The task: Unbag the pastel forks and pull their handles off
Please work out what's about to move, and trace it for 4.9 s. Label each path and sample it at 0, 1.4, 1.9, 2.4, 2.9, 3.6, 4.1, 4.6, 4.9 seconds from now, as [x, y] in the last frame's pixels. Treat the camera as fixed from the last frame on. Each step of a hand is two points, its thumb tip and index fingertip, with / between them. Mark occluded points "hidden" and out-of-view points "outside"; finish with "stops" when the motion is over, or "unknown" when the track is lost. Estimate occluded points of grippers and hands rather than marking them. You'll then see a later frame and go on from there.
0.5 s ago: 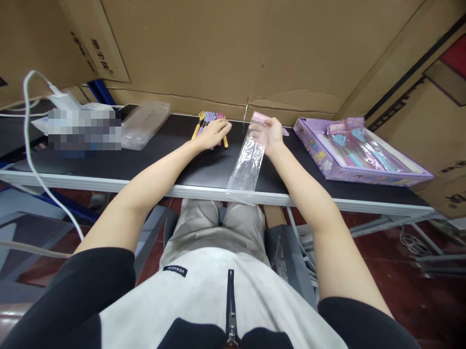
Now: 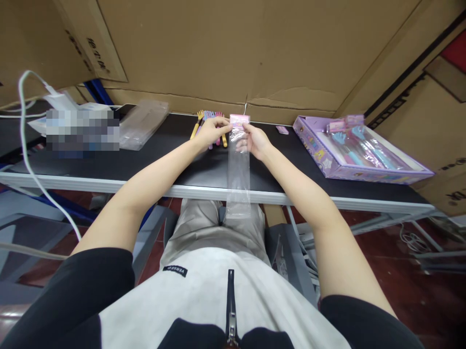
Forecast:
clear plastic sleeve: [239, 167] [204, 165] [203, 163] [205, 161] [204, 156] [206, 152] stops
small pink header card: [239, 120] [233, 130] [230, 129] [231, 128] [237, 117] [247, 134] [284, 126] [282, 127] [280, 127]
left hand: [233, 128]/[230, 131] [228, 130]/[225, 132] [223, 127]/[221, 126] [226, 125]/[222, 129] [212, 123]/[211, 125] stops
right hand: [238, 118]/[236, 129] [239, 129]/[240, 130] [235, 132]/[237, 134] [234, 131]/[236, 134] [240, 120]/[244, 122] [252, 132]/[250, 132] [289, 125]/[285, 124] unknown

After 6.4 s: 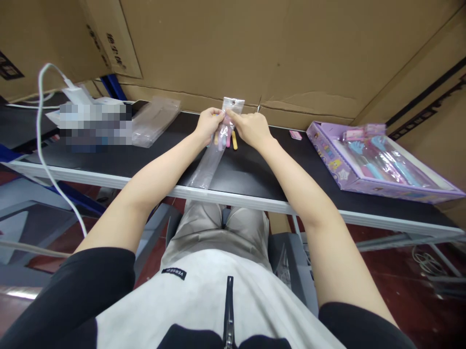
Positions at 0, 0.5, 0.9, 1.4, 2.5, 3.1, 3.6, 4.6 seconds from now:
clear plastic sleeve: [215, 148] [244, 127] [184, 97] [160, 114] [154, 122] stops
left hand: [228, 114]/[223, 115] [249, 135]/[248, 111] [193, 106]/[190, 86] [170, 124]/[160, 112] [198, 86]/[201, 85] [206, 112]/[205, 110] [207, 117]/[207, 110] [213, 119]/[215, 114]
right hand: [237, 123]/[227, 106] [266, 117]/[265, 102] [256, 129]/[260, 108] [257, 133]/[257, 117] [250, 140]/[246, 136] [264, 125]/[259, 124] [366, 139]/[384, 149] [360, 115]/[369, 113]

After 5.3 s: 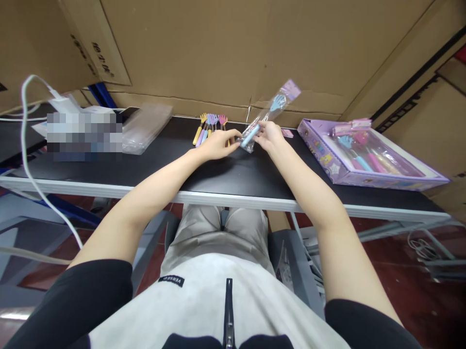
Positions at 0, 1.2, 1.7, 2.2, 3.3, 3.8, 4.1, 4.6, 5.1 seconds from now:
clear plastic sleeve: [268, 116] [263, 121] [304, 119] [292, 117] [247, 166] [229, 166] [219, 170] [224, 172] [201, 171]
small pink header card: [291, 90] [301, 114] [347, 127] [334, 117] [239, 123] [231, 121] [230, 126] stops
light blue fork: [264, 119] [253, 122] [223, 106] [210, 116] [221, 120] stops
left hand: [237, 145]/[240, 142] [223, 128]/[223, 126] [209, 109]/[207, 109] [210, 109]/[206, 108] [234, 129]/[228, 137] [225, 129]/[222, 131] [224, 131]/[221, 131] [227, 136]/[225, 133] [224, 132]/[222, 133]
right hand: [256, 122]/[258, 120] [287, 105]/[278, 110] [332, 123]/[333, 118] [322, 116]/[319, 109] [236, 126]/[240, 129] [227, 131]/[233, 133] [230, 126]/[233, 127] [236, 126]/[235, 122] [234, 120]/[241, 126]

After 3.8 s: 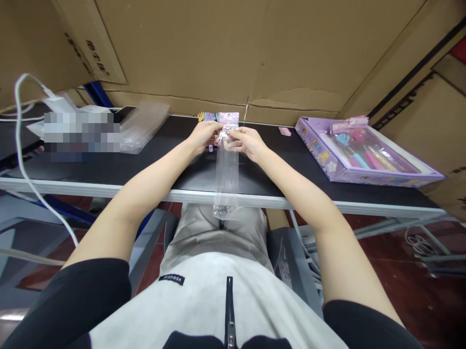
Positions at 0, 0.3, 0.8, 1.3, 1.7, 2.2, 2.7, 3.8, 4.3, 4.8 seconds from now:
clear plastic sleeve: [227, 165] [218, 168] [222, 171] [199, 170] [201, 168] [209, 166] [202, 165] [212, 159] stops
left hand: [223, 127]/[220, 129] [222, 129]/[219, 130] [224, 135]/[222, 132] [222, 130]/[220, 131] [221, 132]/[219, 132] [216, 130]/[216, 131] [217, 128]/[213, 128] [213, 122]/[207, 121] stops
right hand: [225, 129]/[231, 132] [228, 124]/[231, 125] [233, 124]/[233, 121] [232, 118]/[238, 124] [230, 126]/[237, 128] stops

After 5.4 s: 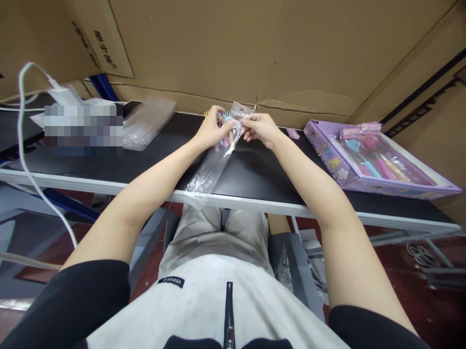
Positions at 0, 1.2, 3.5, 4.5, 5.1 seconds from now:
clear plastic sleeve: [217, 157] [154, 118] [151, 123] stops
light blue fork: hidden hidden hidden [350, 153] [355, 144]
left hand: [236, 123]/[229, 116] [171, 120]/[159, 110] [218, 133]/[213, 129] [222, 134]/[216, 132] [221, 134]/[215, 132]
right hand: [233, 117]/[240, 123] [265, 131]/[266, 125] [358, 161]/[369, 163] [351, 162]/[358, 162] [356, 155]/[364, 152]

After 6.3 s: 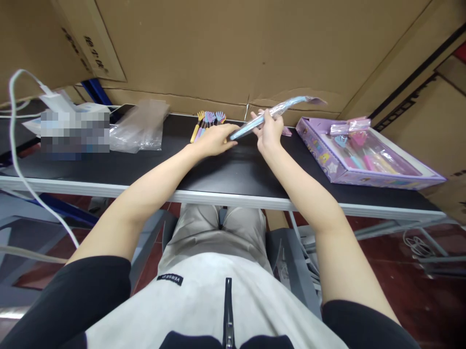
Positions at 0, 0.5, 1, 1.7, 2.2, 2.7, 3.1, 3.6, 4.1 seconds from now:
clear plastic sleeve with pink header: [277, 110] [271, 109] [266, 116] [263, 118] [260, 120] [287, 108] [293, 113] [283, 117] [272, 120]
light blue fork: [267, 115] [260, 113] [259, 116] [255, 118] [248, 119] [242, 104] [221, 97] [211, 117] [212, 119]
left hand: [237, 145]/[241, 132] [242, 123]/[234, 137] [231, 111]/[224, 123] [227, 124]/[221, 124] [225, 119]/[220, 119] [215, 102]/[212, 104] [205, 98]/[205, 97] [213, 112]/[212, 107] [211, 134]/[212, 134]
right hand: [264, 101]/[266, 105] [280, 94]/[264, 109] [278, 104]/[270, 116] [273, 107]/[265, 117] [291, 109]/[282, 112] [323, 114]/[312, 107] [329, 117]/[320, 112] [321, 111]/[306, 107] [304, 100]/[292, 104]

